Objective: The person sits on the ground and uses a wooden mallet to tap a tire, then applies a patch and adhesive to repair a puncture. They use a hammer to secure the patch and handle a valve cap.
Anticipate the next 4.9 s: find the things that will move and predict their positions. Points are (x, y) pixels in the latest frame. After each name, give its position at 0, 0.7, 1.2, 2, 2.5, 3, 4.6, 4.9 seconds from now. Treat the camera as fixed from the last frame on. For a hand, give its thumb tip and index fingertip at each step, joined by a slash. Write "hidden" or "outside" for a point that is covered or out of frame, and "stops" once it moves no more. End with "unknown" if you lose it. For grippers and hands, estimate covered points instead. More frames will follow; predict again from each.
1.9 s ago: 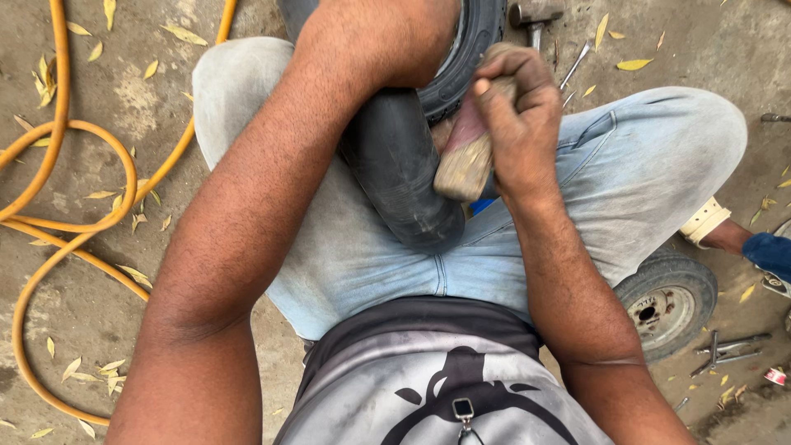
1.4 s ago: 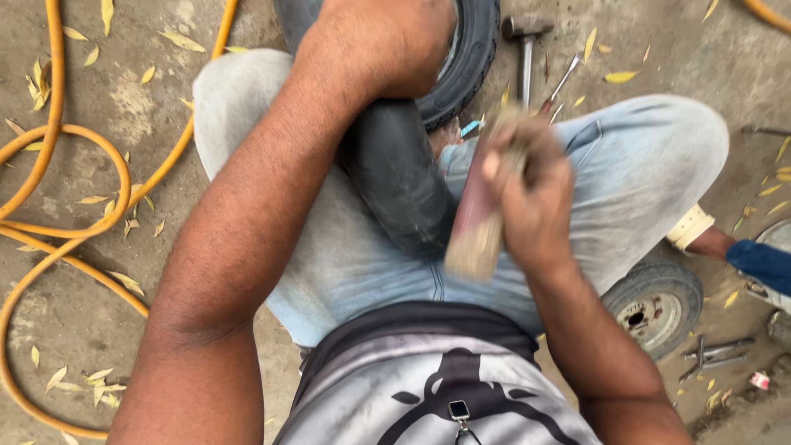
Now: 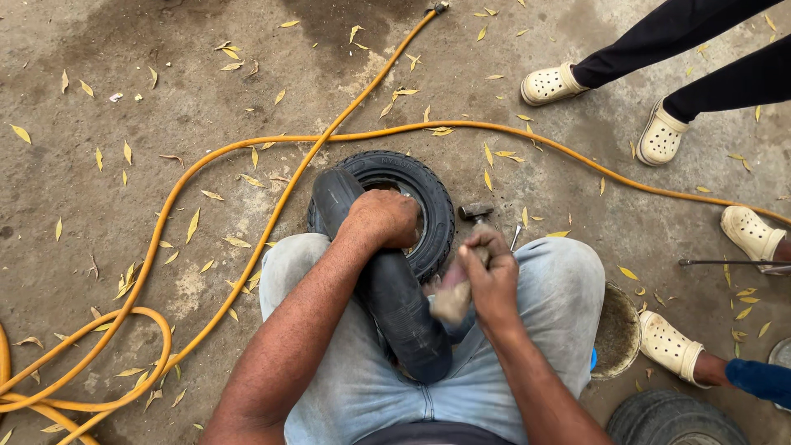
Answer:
black rubber inner tube: (381, 272) (386, 271) (377, 257) (370, 255) (377, 265) (385, 274) (366, 270) (381, 277)
wooden block with reddish sandpaper: (462, 277) (464, 289) (445, 328) (419, 305) (430, 349) (428, 281) (444, 300) (444, 256)
left hand: (405, 232)/(399, 226) (413, 239)/(403, 229) (408, 218)/(398, 210) (405, 218)/(395, 205) unknown
right hand: (445, 269)/(450, 263) (461, 262)/(467, 258) (437, 289)/(440, 283) (420, 293)/(421, 287) (419, 304)/(419, 296) (421, 256)/(423, 253) (442, 269)/(442, 266) (436, 251)/(437, 251)

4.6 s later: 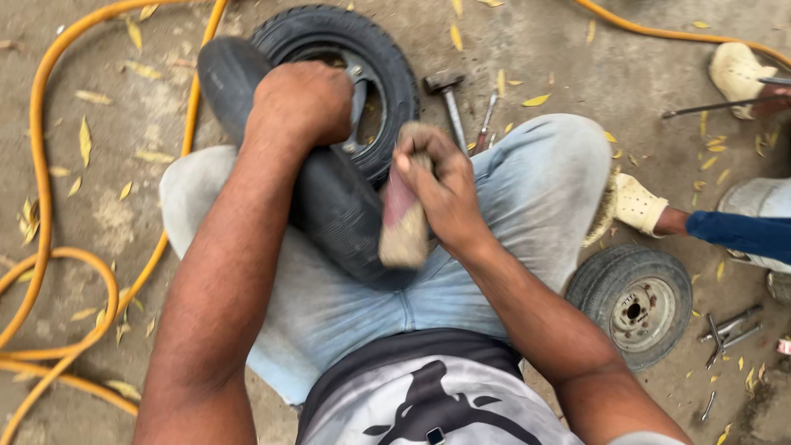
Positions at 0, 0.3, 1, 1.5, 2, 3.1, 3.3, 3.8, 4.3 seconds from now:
black rubber inner tube: (311, 171) (332, 177) (333, 174) (339, 177) (290, 160) (305, 165) (300, 164) (307, 163) (328, 172)
wooden block with reddish sandpaper: (407, 200) (401, 146) (389, 159) (407, 220) (364, 240) (389, 214) (395, 240) (382, 220) (416, 169)
left hand: (329, 110)/(331, 106) (342, 112)/(345, 104) (341, 117)/(347, 104) (348, 120)/(354, 107) (320, 119)/(311, 116) (332, 113)/(329, 114) (333, 121)/(327, 115) (337, 117)/(322, 104) (344, 113)/(344, 105)
right hand: (400, 163)/(400, 159) (391, 141)/(393, 140) (387, 145)/(388, 142) (384, 172)/(388, 169) (363, 218)/(363, 207) (377, 187)/(382, 181) (387, 195)/(390, 189) (385, 180)/(386, 176) (397, 156)/(401, 151)

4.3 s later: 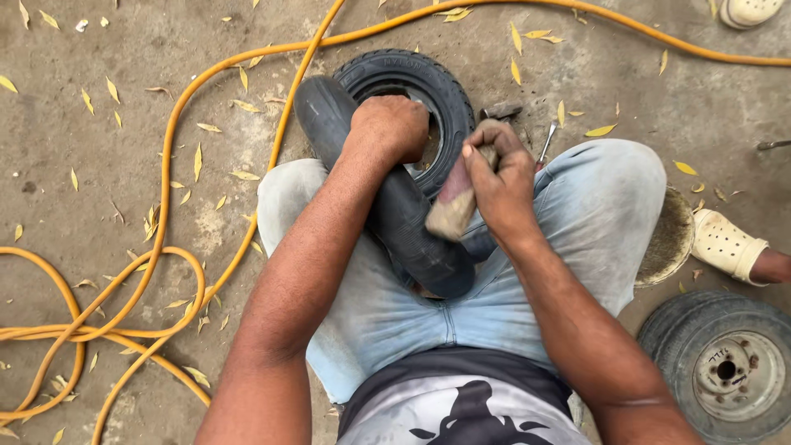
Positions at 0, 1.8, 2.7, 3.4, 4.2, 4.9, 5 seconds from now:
black rubber inner tube: (386, 192) (380, 160) (390, 164) (379, 164) (391, 164) stops
wooden block with reddish sandpaper: (462, 185) (475, 214) (520, 197) (510, 143) (482, 213) (482, 207) (491, 141)
left hand: (403, 139)/(404, 132) (422, 74)/(402, 71) (452, 207)/(445, 152) (439, 210)/(444, 151) (446, 210)/(445, 151) (447, 203)/(446, 147) (447, 206)/(449, 145)
right hand: (445, 173)/(449, 169) (484, 197)/(486, 191) (516, 172)/(520, 165) (509, 91)/(514, 88) (479, 159)/(479, 156) (480, 148)/(485, 143) (492, 110)/(496, 108)

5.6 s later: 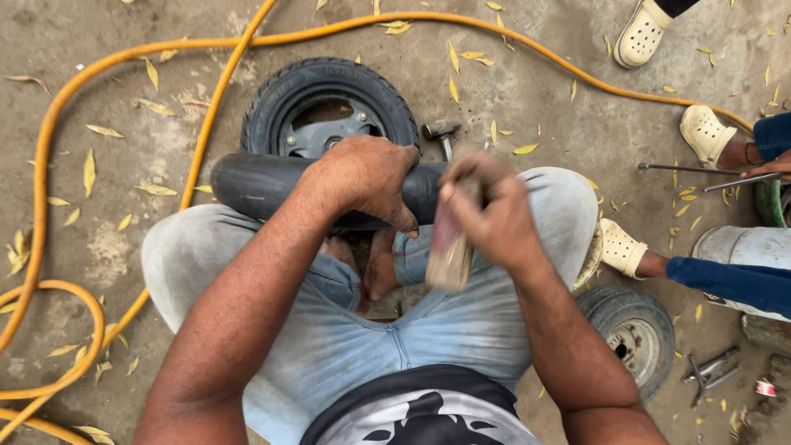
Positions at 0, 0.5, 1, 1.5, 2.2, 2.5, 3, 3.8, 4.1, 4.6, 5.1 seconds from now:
wooden block with reddish sandpaper: (457, 225) (449, 224) (481, 145) (462, 245) (458, 243) (490, 206) (456, 223) (474, 158) (462, 183) (487, 187) (451, 242)
left hand: (404, 234)/(398, 173) (406, 240)/(399, 176) stops
right hand: (446, 166)/(449, 160) (444, 189)/(447, 185) (484, 123)/(486, 121) (458, 188)/(458, 184) (464, 182)/(469, 172) (488, 160)/(495, 153) (456, 184)/(465, 178) (477, 143)/(488, 140) (461, 152)/(470, 148) (486, 152)/(496, 148) (444, 205)/(452, 197)

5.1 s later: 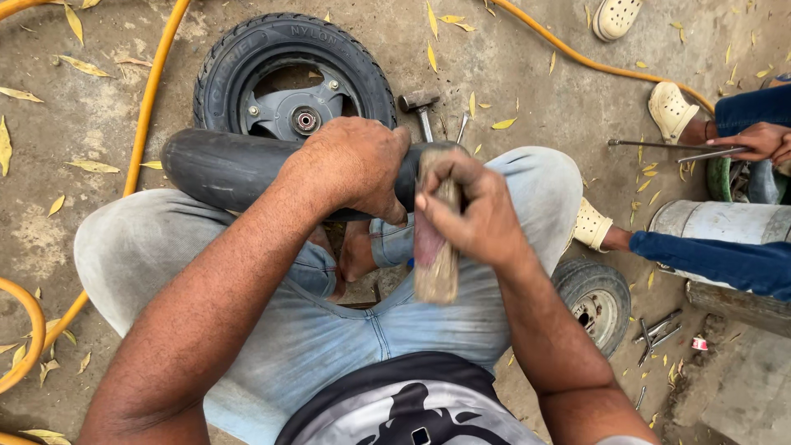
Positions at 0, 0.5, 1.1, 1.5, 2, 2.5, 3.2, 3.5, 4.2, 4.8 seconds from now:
black rubber inner tube: (311, 173) (327, 177) (316, 176) (317, 179) (312, 173) (319, 172) (336, 176) (322, 180) stops
wooden block with reddish sandpaper: (436, 226) (464, 146) (436, 188) (455, 149) (475, 187) (665, 150) (624, 151) (465, 191) (455, 184) (458, 142)
left hand: (391, 229)/(385, 159) (383, 225)/(375, 158) (385, 223)/(379, 158) (386, 234)/(381, 163) (390, 235)/(385, 160) (386, 229)/(377, 156) (431, 213)/(400, 157) (424, 226)/(387, 172) (416, 197)/(402, 155) (420, 212)/(410, 164)
right hand: (429, 186)/(437, 178) (474, 129)/(487, 128) (434, 154)/(450, 148) (456, 106)/(468, 107) (472, 129)/(484, 124) (648, 148)/(732, 138) (603, 151)/(624, 149) (455, 175)/(462, 173) (436, 159)/(448, 145) (446, 145)/(458, 138)

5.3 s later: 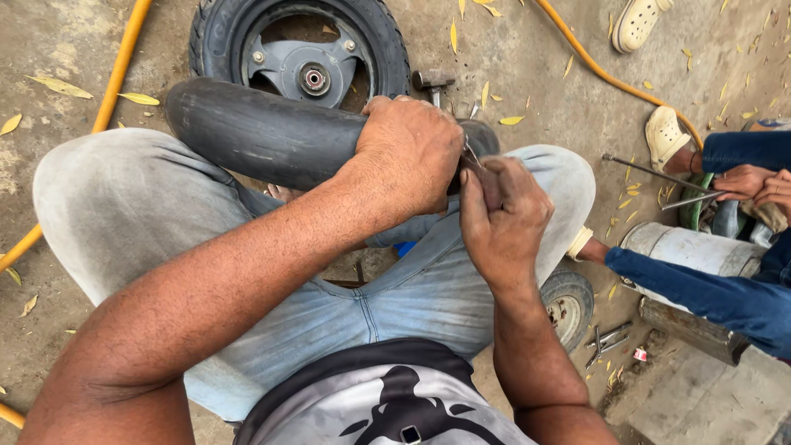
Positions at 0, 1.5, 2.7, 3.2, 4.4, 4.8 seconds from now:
black rubber inner tube: (328, 142) (339, 150) (360, 146) (349, 158) (346, 146) (340, 149)
wooden block with reddish sandpaper: (484, 183) (487, 121) (478, 180) (481, 128) (475, 178) (495, 155)
left hand: (437, 182)/(427, 131) (435, 214)/(426, 138) (426, 211)/(423, 143) (418, 217)/(415, 144) (426, 206)/(417, 134) (428, 214)/(423, 138)
right hand: (471, 153)/(485, 145) (472, 122)/(487, 122) (472, 149)/(483, 153) (469, 130)/(480, 146) (474, 153)/(482, 155) (483, 135)/(491, 145)

